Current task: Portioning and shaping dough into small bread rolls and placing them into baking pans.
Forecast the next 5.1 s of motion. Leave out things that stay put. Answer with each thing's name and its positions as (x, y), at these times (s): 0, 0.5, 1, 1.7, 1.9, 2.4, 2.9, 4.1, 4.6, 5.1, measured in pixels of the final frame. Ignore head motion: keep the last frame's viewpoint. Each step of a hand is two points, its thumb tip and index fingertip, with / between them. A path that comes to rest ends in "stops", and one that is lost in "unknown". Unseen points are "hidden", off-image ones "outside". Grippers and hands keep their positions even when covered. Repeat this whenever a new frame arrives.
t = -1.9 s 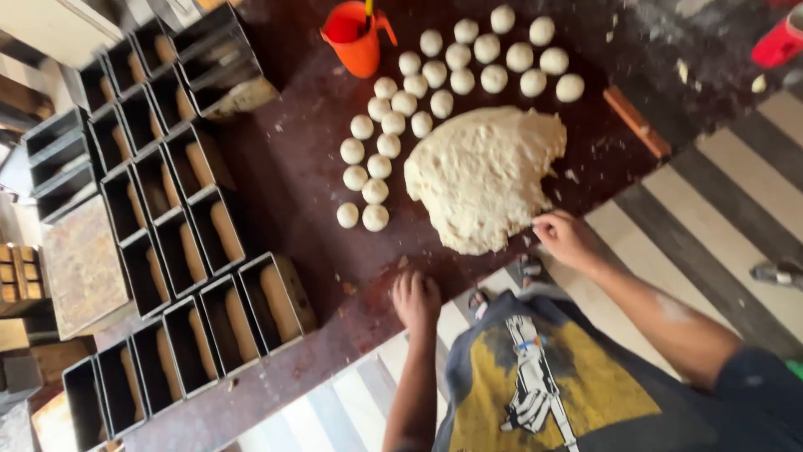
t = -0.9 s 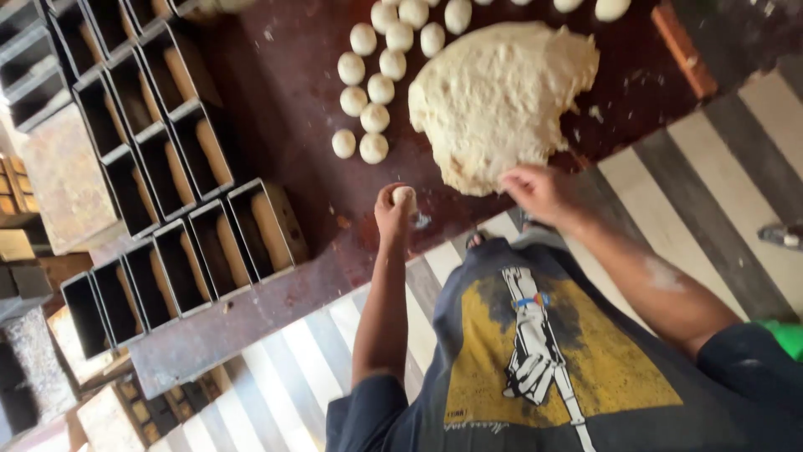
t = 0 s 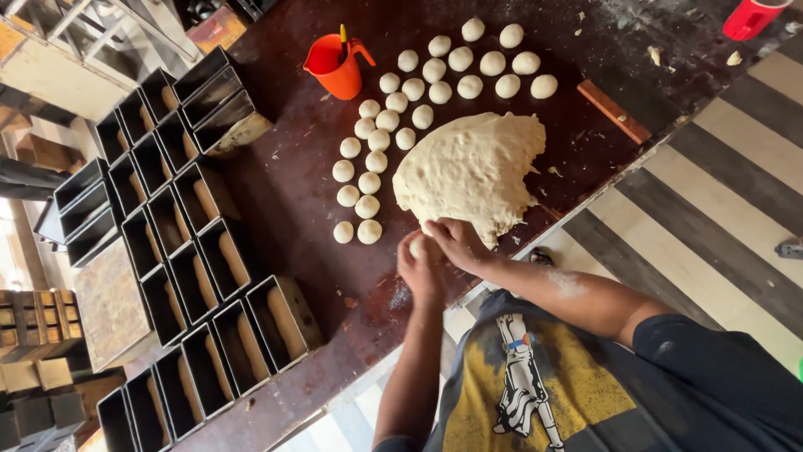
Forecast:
small dough ball: (418, 247) hidden hidden (415, 275) (476, 155) (566, 129) stops
small dough ball: hidden hidden hidden hidden hidden hidden hidden (643, 177) (641, 173) (516, 231)
left hand: (424, 237)/(418, 231) (401, 288)/(394, 285) (400, 292)/(396, 289) (426, 269)/(420, 258) (507, 153)/(493, 123) (570, 174)/(565, 153) (474, 251)/(470, 249) (486, 179)/(454, 166) (534, 178)/(508, 158) (522, 221)/(486, 196)
right hand: (429, 225)/(436, 244) (500, 245)/(508, 216) (515, 235)/(520, 222) (570, 246)/(567, 239) (593, 226)/(590, 219) (670, 206)/(666, 198) (547, 207)/(538, 205) (672, 148)/(634, 166) (662, 159)/(640, 159) (534, 208)/(511, 218)

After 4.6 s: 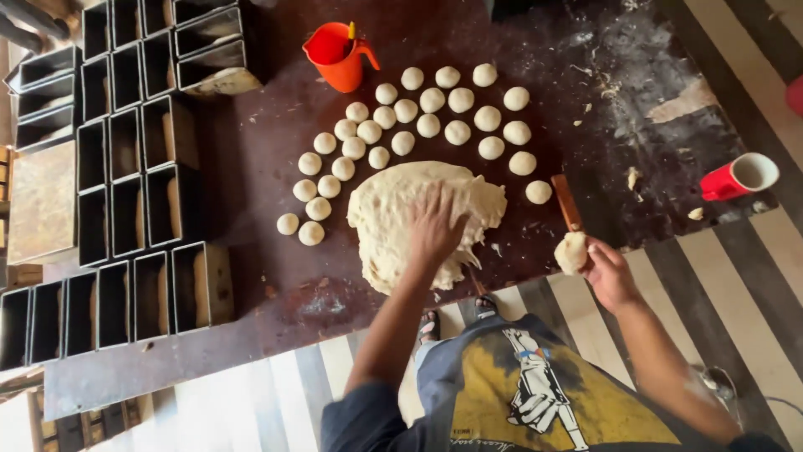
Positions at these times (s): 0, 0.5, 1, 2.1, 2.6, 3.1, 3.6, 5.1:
small dough ball: (571, 252) (422, 270) hidden (291, 301) (302, 291) (349, 272) hidden hidden
left hand: (470, 221)/(456, 192) (428, 265)/(406, 229) (308, 323)/(295, 314) (294, 292)/(292, 291) (306, 288)/(301, 276) (353, 265)/(356, 256) (313, 302)/(304, 293) (334, 293)/(328, 284)
right hand: (593, 248)/(577, 239) (451, 254)/(432, 252) (445, 289)/(459, 271) (413, 287)/(417, 279) (396, 297)/(397, 290) (359, 281)/(365, 256) (468, 263)/(475, 251) (448, 284)/(465, 257)

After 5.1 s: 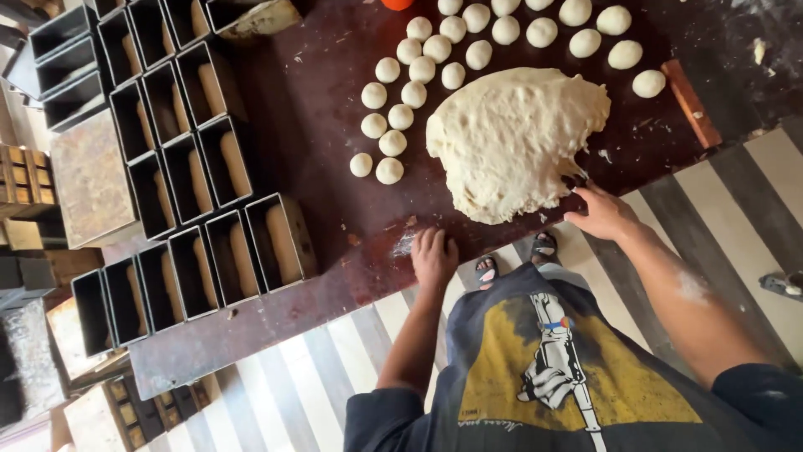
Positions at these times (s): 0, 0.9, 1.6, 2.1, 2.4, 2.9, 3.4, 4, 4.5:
small dough ball: hidden (433, 238) (475, 209) (460, 209) hidden hidden hidden hidden (411, 246)
left hand: (449, 238)/(442, 228) (423, 218)/(418, 211) (477, 202)/(479, 189) (473, 199)/(459, 186) (363, 250)/(362, 244) (382, 260)/(385, 261) (408, 246)/(402, 244) (434, 257)/(425, 243) (415, 244)/(399, 229)
right hand: (566, 215)/(578, 185) (580, 210)/(577, 200) (482, 190)/(487, 192) (470, 176)/(474, 198) (501, 207)/(507, 180) (527, 227)/(526, 195) (561, 218)/(569, 195) (558, 230)/(561, 210) (574, 232)/(572, 213)

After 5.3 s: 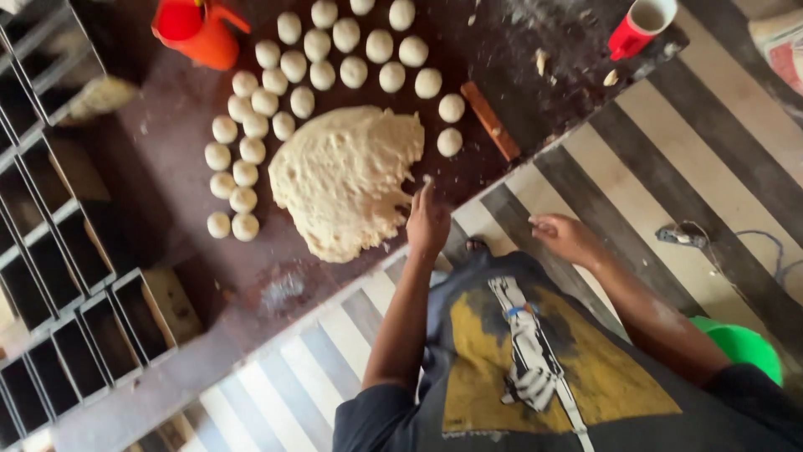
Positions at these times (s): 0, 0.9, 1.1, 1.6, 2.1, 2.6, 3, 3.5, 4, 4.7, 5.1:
small dough ball: hidden hidden hidden (418, 222) (223, 337) hidden hidden hidden hidden hidden hidden
left hand: (443, 207)/(429, 179) (377, 221)/(377, 207) (391, 220)/(396, 210) (361, 245)/(360, 225) (239, 316)/(225, 316) (278, 284)/(269, 281) (297, 274)/(286, 266) (279, 272)/(272, 270) (279, 272)/(274, 268) (301, 275)/(289, 265) (312, 271)/(308, 262)
right hand: (532, 232)/(530, 219) (385, 235)/(383, 229) (398, 237)/(399, 228) (446, 201)/(434, 203) (385, 221)/(384, 216) (394, 232)/(399, 214) (391, 238)/(399, 216) (393, 242)/(401, 219) (388, 254)/(392, 216) (391, 265)/(390, 222) (392, 267)/(390, 225)

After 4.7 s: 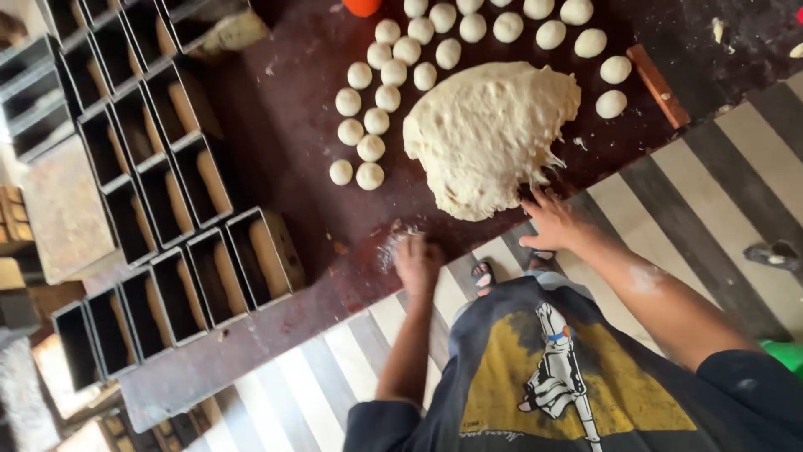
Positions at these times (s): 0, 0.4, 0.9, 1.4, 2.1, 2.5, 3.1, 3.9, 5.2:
small dough ball: hidden hidden (436, 230) (436, 230) hidden hidden hidden (390, 260) (688, 101)
left hand: (432, 235)/(421, 223) (443, 233)/(440, 222) (458, 160)/(441, 130) (460, 134)/(452, 119) (368, 274)/(349, 264) (380, 263)/(376, 258) (370, 259)/(364, 256) (398, 262)/(380, 244) (655, 112)/(645, 98)
right hand: (520, 238)/(521, 193) (522, 239)/(520, 196) (523, 244)/(522, 191) (519, 245)/(517, 198) (520, 240)/(517, 191) (521, 240)/(519, 197) (560, 204)/(562, 184) (547, 201)/(538, 191) (727, 68)/(650, 68)

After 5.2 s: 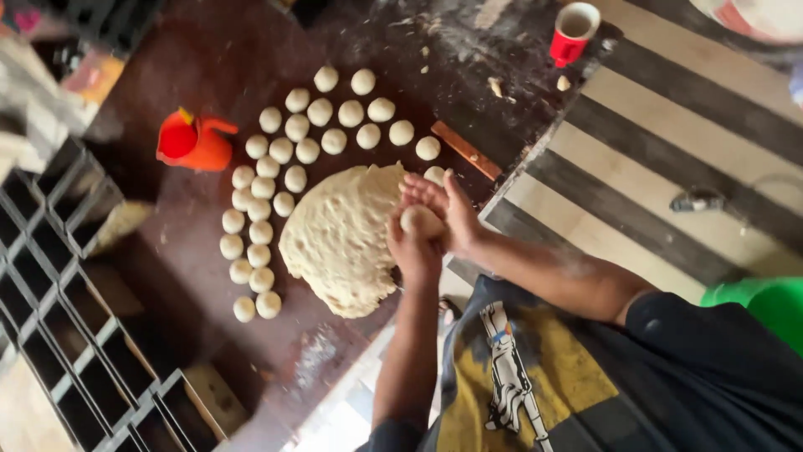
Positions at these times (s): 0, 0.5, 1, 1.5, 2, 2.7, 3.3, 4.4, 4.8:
small dough ball: (420, 222) (428, 237) (384, 276) hidden hidden (289, 405) (290, 388) (467, 208) (467, 208)
left hand: (422, 220)/(414, 208) (416, 233)/(416, 224) (381, 267)/(379, 260) (298, 420)/(287, 427) (290, 415)/(280, 415) (289, 396)/(275, 394) (300, 390)/(283, 380) (414, 333)/(406, 326) (433, 263)/(422, 256)
right hand: (454, 174)/(409, 182) (417, 220)/(421, 218) (381, 251)/(391, 259) (399, 288)/(420, 299) (370, 346)/(366, 295) (375, 289)/(378, 288) (359, 324)/(352, 290) (504, 179)/(496, 149) (478, 174)/(461, 158)

